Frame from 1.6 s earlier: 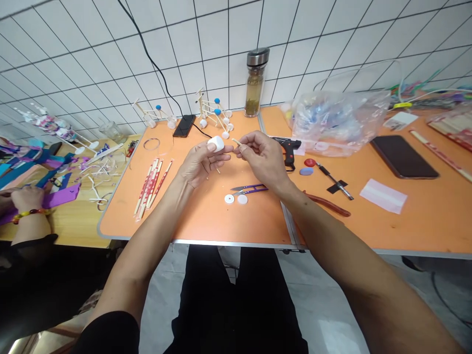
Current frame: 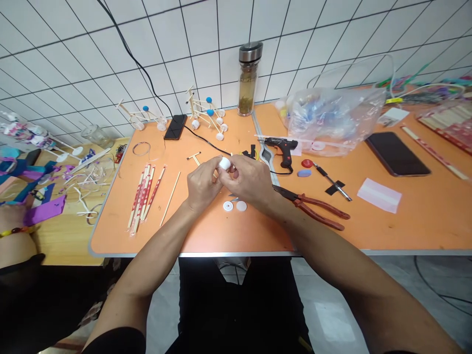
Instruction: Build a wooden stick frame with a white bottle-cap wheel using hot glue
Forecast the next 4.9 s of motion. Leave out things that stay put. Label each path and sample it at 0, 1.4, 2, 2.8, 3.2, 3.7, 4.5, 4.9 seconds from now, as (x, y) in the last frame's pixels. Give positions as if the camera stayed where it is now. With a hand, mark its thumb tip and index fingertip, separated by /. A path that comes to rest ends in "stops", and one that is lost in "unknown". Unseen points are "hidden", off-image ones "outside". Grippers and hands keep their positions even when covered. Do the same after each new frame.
right hand: (224, 167)/(228, 171) (226, 168)/(230, 172) (225, 167)/(229, 171) (216, 165)/(222, 170) (219, 165)/(223, 172) (217, 170)/(220, 171) stops

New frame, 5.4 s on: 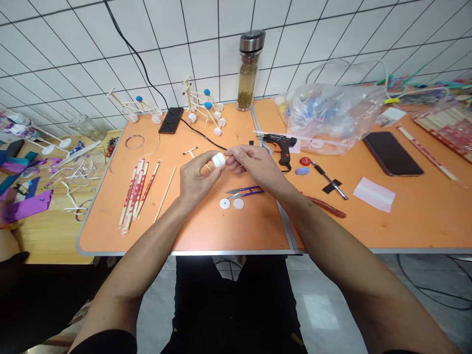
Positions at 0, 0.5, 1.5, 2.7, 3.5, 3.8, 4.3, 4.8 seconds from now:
white bottle cap: (221, 159) (222, 161) (226, 167) (225, 163) (218, 161) (223, 167) stops
white bottle cap: (217, 161) (217, 163) (223, 168) (221, 166) (216, 165) (220, 171) stops
left hand: (221, 165)/(221, 156) (221, 167)/(222, 159) (225, 170)/(225, 162) (231, 170)/(223, 162) (220, 158)/(219, 164) (225, 162)/(226, 166) (226, 161)/(226, 169) (227, 159)/(226, 167)
right hand: (225, 148)/(224, 159) (231, 154)/(228, 157) (233, 159)/(223, 161) (244, 151)/(230, 153) (227, 166)/(219, 155) (222, 175)/(216, 166) (224, 175)/(219, 169) (223, 175)/(217, 164)

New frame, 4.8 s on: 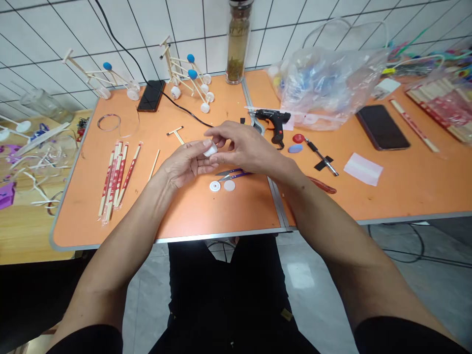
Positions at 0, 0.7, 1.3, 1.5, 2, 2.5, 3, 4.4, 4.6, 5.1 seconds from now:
white bottle cap: (212, 149) (204, 141) (196, 135) (196, 137) (209, 147) (223, 127) (215, 136) (199, 132) stops
white bottle cap: (208, 152) (199, 147) (192, 141) (191, 142) (204, 152) (214, 165) (216, 171) stops
purple thread snips: (234, 174) (235, 176) (243, 124) (227, 131) (221, 145) (240, 126) (231, 133) (216, 137) stops
left hand: (214, 137)/(213, 147) (204, 132)/(207, 134) (188, 113)/(203, 131) (188, 113)/(202, 133) (213, 130)/(215, 140) (221, 169)/(215, 166) (221, 149)/(211, 125) (198, 124)/(203, 127) (197, 124)/(199, 131) (199, 125)/(200, 132)
right hand: (211, 156)/(204, 145) (245, 173)/(244, 175) (227, 134)/(229, 124) (213, 131)/(210, 122) (199, 160)/(211, 151) (222, 134)/(224, 131) (211, 144)/(221, 144) (217, 139)/(215, 139) (215, 142)/(214, 136) (214, 143)/(215, 137)

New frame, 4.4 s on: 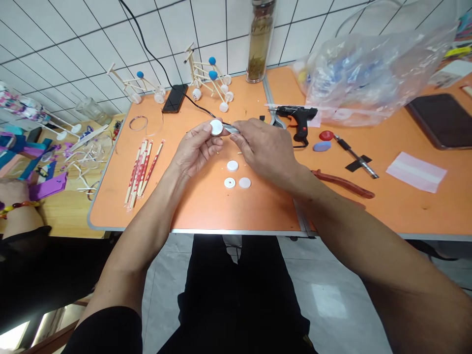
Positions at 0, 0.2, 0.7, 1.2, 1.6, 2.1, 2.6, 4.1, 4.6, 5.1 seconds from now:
left hand: (216, 119)/(221, 122) (215, 119)/(216, 125) (217, 120)/(218, 126) (218, 126)/(219, 129) (216, 121)/(221, 127) (216, 125)/(220, 127) (219, 124)/(221, 128) (223, 128)/(229, 137) stops
right hand: (234, 133)/(233, 134) (231, 136)/(232, 131) (231, 137)/(232, 132) (233, 136)/(233, 132) (236, 136)/(234, 133) (236, 137)/(235, 132) (239, 137)/(234, 132) (232, 138)/(232, 149) (227, 139)/(234, 154) (225, 136)/(230, 154)

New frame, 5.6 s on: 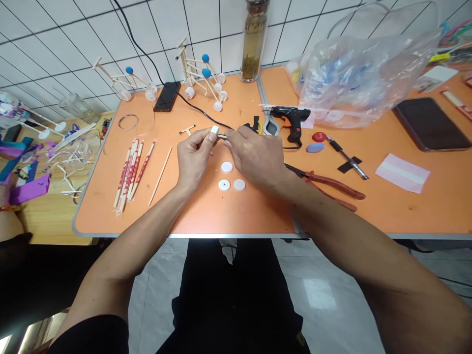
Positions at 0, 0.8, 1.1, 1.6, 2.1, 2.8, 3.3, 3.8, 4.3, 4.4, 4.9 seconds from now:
white bottle cap: (214, 131) (215, 132) (215, 131) (215, 132) (213, 136) (216, 139) (214, 138) (200, 127) (210, 132) (211, 131) (215, 133)
purple thread snips: (223, 138) (232, 142) (230, 141) (231, 141) (222, 142) (232, 147) (223, 141) (227, 139) (222, 138) stops
left hand: (219, 131)/(222, 134) (221, 132)/(222, 136) (220, 131)/(221, 136) (217, 129)/(214, 122) (221, 129)/(216, 140) (227, 136)/(219, 138) (221, 128)/(216, 138) (206, 116)/(206, 120) (211, 119)/(214, 124) (212, 119)/(215, 124) (220, 129)/(220, 127)
right hand: (232, 143)/(228, 141) (224, 142)/(226, 152) (222, 141)/(223, 152) (226, 141)/(225, 149) (234, 145)/(227, 149) (225, 147)/(229, 160) (227, 145)/(226, 149) (225, 145)/(227, 149) (223, 143)/(221, 135) (224, 142)/(221, 134) (230, 144)/(225, 141)

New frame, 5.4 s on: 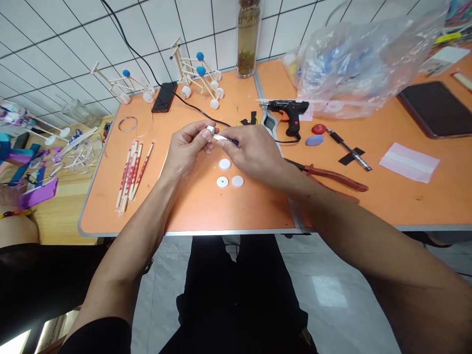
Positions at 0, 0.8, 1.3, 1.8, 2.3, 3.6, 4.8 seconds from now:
purple thread snips: (228, 140) (221, 141) (219, 140) (220, 139) (219, 137) (218, 135) (221, 141)
left hand: (216, 124)/(214, 127) (213, 126)/(211, 125) (219, 127)/(217, 133) (219, 127)/(217, 133) (213, 134)/(215, 128) (212, 130)/(212, 123) (217, 140)/(216, 132)
right hand: (219, 140)/(221, 150) (217, 139)/(214, 147) (223, 142)/(223, 147) (224, 141)/(223, 143) (223, 141)/(224, 142) (222, 139)/(224, 138) (218, 145)/(221, 157)

